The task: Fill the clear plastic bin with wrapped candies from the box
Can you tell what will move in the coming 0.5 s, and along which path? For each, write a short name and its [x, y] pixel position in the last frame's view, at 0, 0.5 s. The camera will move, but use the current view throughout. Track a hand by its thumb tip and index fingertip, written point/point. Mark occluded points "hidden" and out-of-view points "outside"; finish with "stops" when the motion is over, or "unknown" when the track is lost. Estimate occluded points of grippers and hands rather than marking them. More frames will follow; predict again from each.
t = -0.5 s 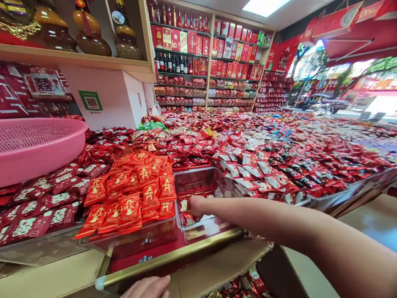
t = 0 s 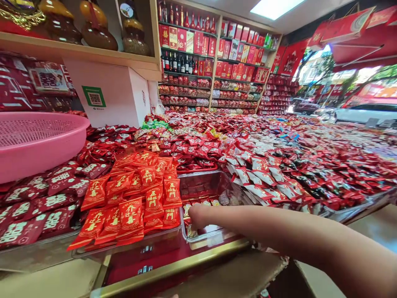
right hand: [192, 226]/[191, 227] outside

